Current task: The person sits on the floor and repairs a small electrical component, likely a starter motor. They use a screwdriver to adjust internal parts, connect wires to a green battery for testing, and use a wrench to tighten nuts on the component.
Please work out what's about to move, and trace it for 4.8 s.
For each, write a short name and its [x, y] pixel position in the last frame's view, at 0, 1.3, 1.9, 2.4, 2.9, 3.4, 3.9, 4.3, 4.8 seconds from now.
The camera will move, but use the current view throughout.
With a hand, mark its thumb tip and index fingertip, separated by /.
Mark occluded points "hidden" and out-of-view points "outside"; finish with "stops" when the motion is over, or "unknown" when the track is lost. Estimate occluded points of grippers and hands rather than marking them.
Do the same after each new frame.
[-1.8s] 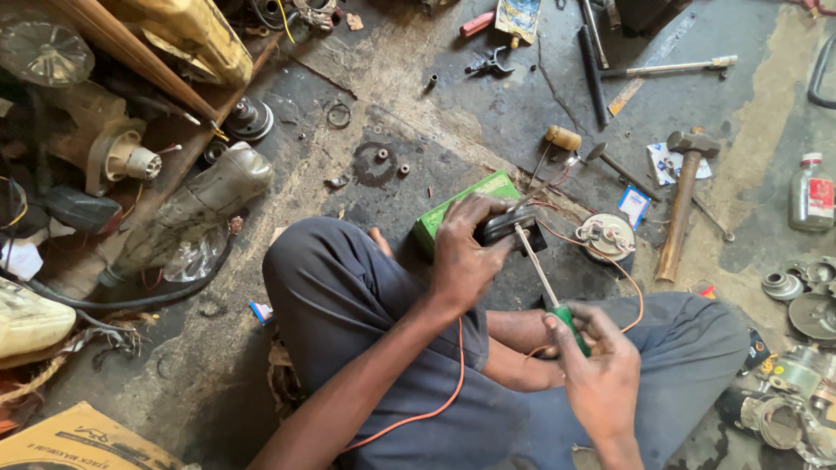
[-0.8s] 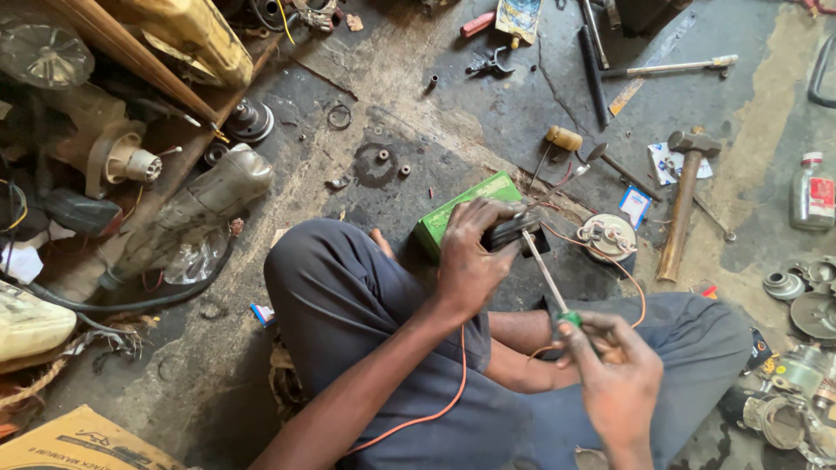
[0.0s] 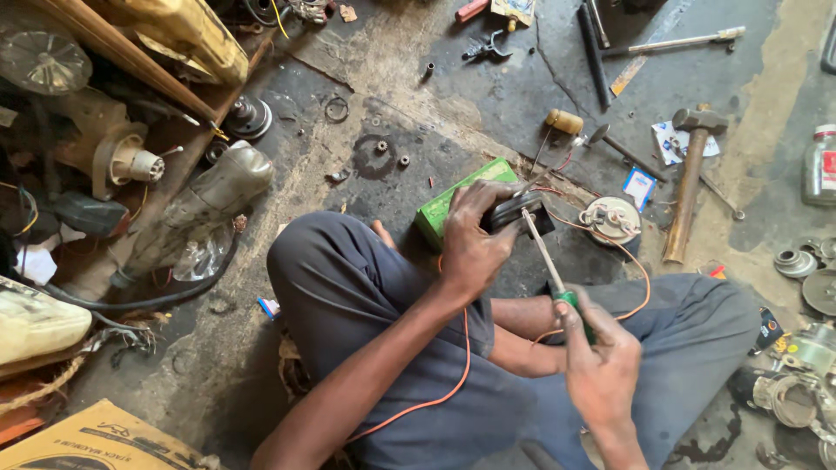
black snail horn: [515, 213] [514, 216] [523, 225] [523, 230] [524, 240] [524, 234] [534, 297] [522, 367] [408, 187]
green-handled screwdriver: [562, 291] [575, 293] [599, 297] [600, 306] [581, 316] [580, 313] [643, 309] [622, 299] [662, 309]
small steel wrench: [551, 167] [554, 163] [563, 168] [566, 175] [571, 189] [576, 191] [570, 232] [590, 307] [645, 320]
left hand: [515, 220]/[511, 193] [520, 224]/[512, 197] [534, 232]/[528, 204] [530, 236]/[530, 204] [532, 246]/[532, 212] [533, 241]/[533, 210] [549, 295]/[535, 263] [536, 360]/[527, 337] [378, 177]/[385, 167]
right hand: [570, 311]/[573, 290] [574, 317]/[587, 284] [606, 322]/[611, 287] [611, 323]/[597, 299] [588, 334]/[581, 314] [584, 326]/[575, 297] [640, 320]/[629, 310] [603, 296]/[601, 294] [656, 296]/[648, 292]

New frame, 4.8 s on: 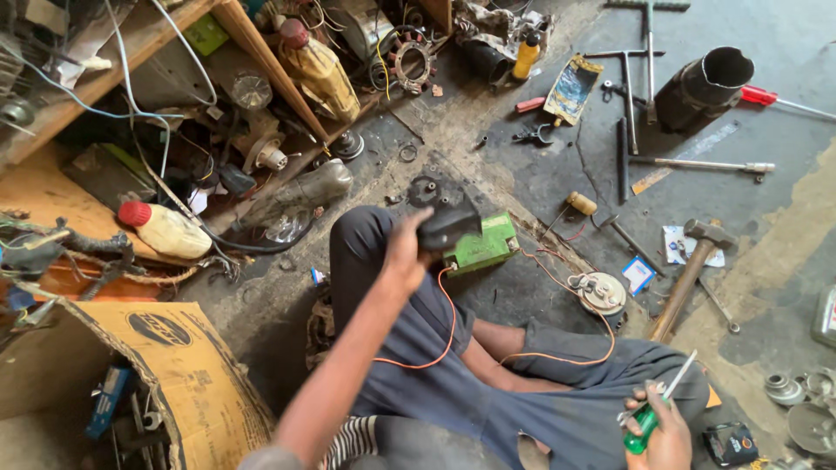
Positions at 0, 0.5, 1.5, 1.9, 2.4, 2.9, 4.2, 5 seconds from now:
black snail horn: [448, 225] [417, 170] [405, 166] stops
round silver horn with pink wire: [602, 294] [602, 294] [602, 294] [602, 294] [602, 294] [606, 298] [493, 383] [493, 395]
green-handled screwdriver: [657, 405] [572, 372] [536, 304] [592, 359] [627, 393] [535, 441] [565, 408] [569, 448]
small steel wrench: [637, 410] [554, 392] [529, 313] [584, 394] [615, 425] hidden [550, 443] outside
green battery: [481, 244] [481, 244] [481, 244] [480, 245] [483, 221] [483, 235] stops
left hand: [426, 210]/[435, 206] [417, 144]/[406, 139] [509, 299]/[509, 290] [481, 275]/[504, 219] [478, 233]/[511, 196] [587, 290]/[580, 291] [472, 309]/[485, 300] [487, 388]/[492, 365]
right hand: [654, 390]/[648, 384] [555, 376]/[552, 365] [528, 316]/[533, 301] [582, 374]/[585, 360] [617, 405]/[621, 389] [535, 463]/[545, 434] [548, 408]/[533, 381] [548, 431]/[543, 407]

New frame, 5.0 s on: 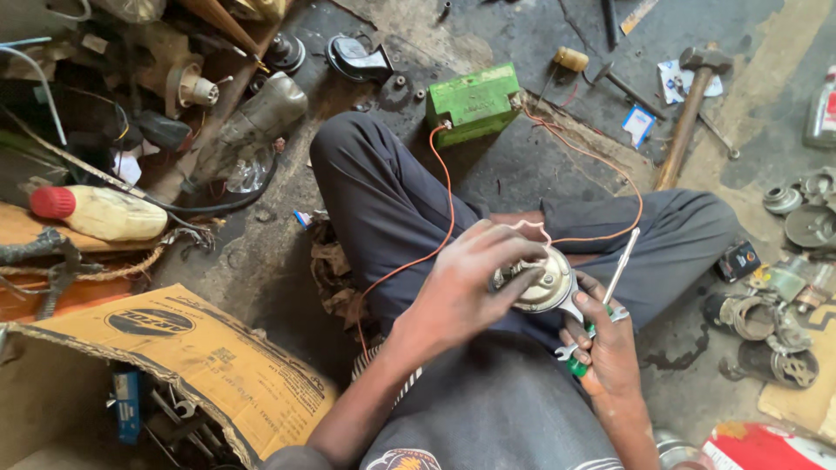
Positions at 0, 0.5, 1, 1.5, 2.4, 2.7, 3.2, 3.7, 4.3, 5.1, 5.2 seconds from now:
round silver horn with pink wire: [538, 278] [531, 284] [526, 316] [530, 325] [534, 318] [540, 316] [500, 250] [503, 247] [521, 236] [516, 222] [514, 224]
green-handled screwdriver: [604, 305] [595, 318] [592, 349] [594, 326] [607, 358] [608, 363] [554, 354] [555, 343] [550, 321] stops
small steel wrench: [590, 333] [574, 344] [576, 385] [572, 338] [579, 365] [585, 363] [528, 346] [537, 353] [572, 319] [567, 277] [570, 269]
left hand: [532, 272]/[534, 248] [521, 294]/[512, 278] [514, 347]/[538, 294] [521, 356]/[546, 310] [535, 330]/[505, 286] [538, 326]/[523, 290] [483, 253]/[481, 230] [496, 261]/[490, 227] [518, 254]/[509, 211] [525, 259]/[517, 209] [522, 261]/[514, 212]
right hand: [582, 297]/[568, 277] [571, 307]/[563, 292] [566, 356]/[568, 345] [576, 333]/[572, 328] [574, 367]/[579, 358] [580, 373]/[586, 357] [546, 369]/[552, 352] [541, 371]/[546, 354] [586, 337]/[580, 313] [593, 289]/[577, 272] [590, 286]/[577, 270]

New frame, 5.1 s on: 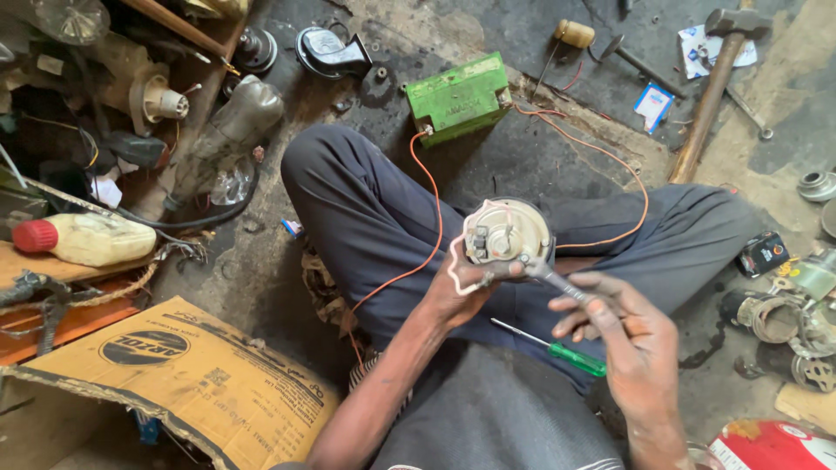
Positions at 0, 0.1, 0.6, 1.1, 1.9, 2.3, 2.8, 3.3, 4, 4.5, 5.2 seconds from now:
round silver horn with pink wire: [507, 238] [506, 239] [508, 262] [504, 238] [512, 247] [508, 235] [500, 240] [504, 241] [503, 226] [515, 196] [514, 197]
small steel wrench: [566, 287] [569, 279] [558, 309] [548, 293] [562, 309] [554, 315] [561, 322] [573, 290] [592, 260] [576, 229] [579, 234]
left hand: [519, 271]/[512, 214] [516, 273]/[509, 215] [491, 294]/[520, 207] [514, 269]/[510, 232] [506, 266]/[522, 255] [518, 268]/[516, 234] [506, 270]/[509, 244] [518, 265]/[512, 237] [515, 245]/[511, 226] [534, 217]/[525, 198] [532, 218]/[522, 193]
right hand: [593, 302]/[577, 282] [589, 299]/[577, 279] [567, 329]/[552, 342] [554, 314]/[539, 327] [585, 318]/[561, 330] [567, 336]/[547, 345] [561, 322]/[538, 324] [530, 291]/[539, 278] [555, 265]/[559, 256] [544, 235]/[545, 223] [544, 234]/[548, 222]

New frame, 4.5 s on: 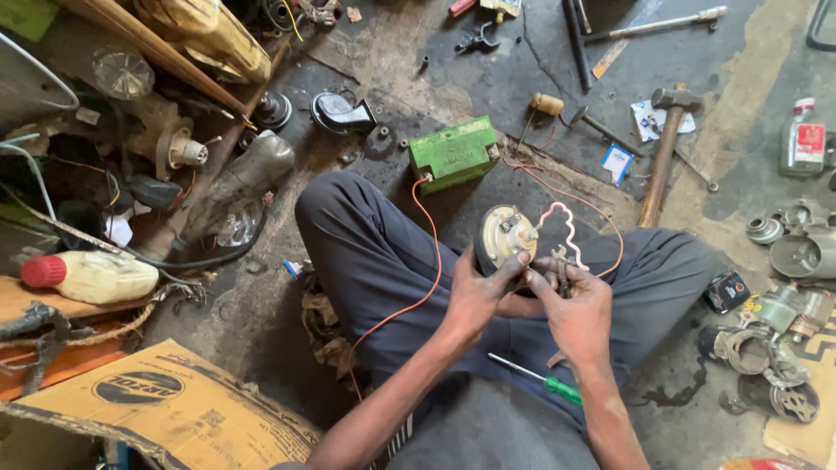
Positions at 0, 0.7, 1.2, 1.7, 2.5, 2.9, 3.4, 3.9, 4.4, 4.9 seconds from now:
round silver horn with pink wire: [507, 239] [505, 240] [505, 225] [502, 222] [502, 226] stops
small steel wrench: [562, 269] [564, 274] [559, 259] [552, 247] [548, 248] [548, 249] [545, 250] stops
left hand: [525, 257]/[514, 241] [523, 258]/[512, 237] [521, 238]/[511, 218] [519, 235]/[509, 216] [520, 238]/[508, 219] stops
right hand: [533, 275]/[534, 265] [533, 275]/[536, 264] [532, 254]/[532, 248] [526, 249]/[527, 244] [525, 252]/[527, 243] stops

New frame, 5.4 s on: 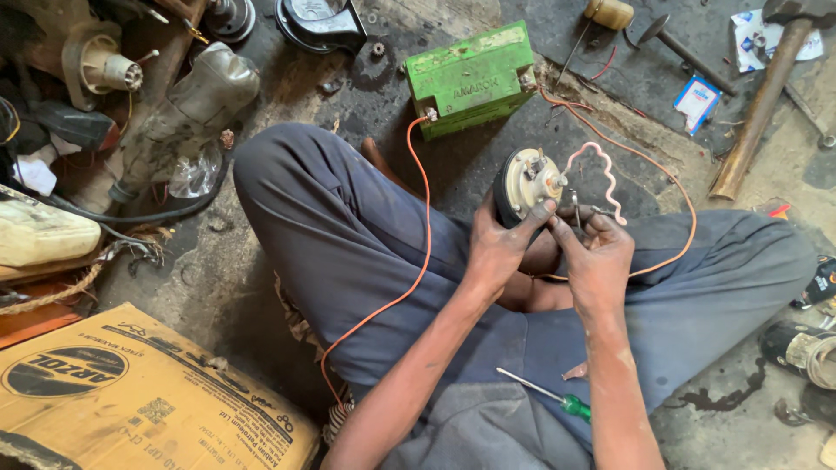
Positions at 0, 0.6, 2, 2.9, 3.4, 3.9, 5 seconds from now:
round silver horn with pink wire: [529, 185] [530, 186] [530, 189] [532, 197] [560, 206] [535, 199] [532, 233]
small steel wrench: [577, 215] [577, 216] [579, 219] [587, 162] [588, 212] [588, 265] [611, 267]
left hand: [552, 205]/[535, 178] [552, 206]/[536, 179] [552, 208]/[535, 183] [522, 197]/[543, 203] [517, 197]/[527, 181] [513, 196]/[513, 179] [501, 195]/[534, 188]
right hand: [554, 222]/[558, 210] [553, 226]/[558, 212] [555, 225]/[558, 211] [585, 154]/[557, 170] [603, 194]/[584, 195] [595, 271]/[581, 260] [614, 267]/[597, 250]

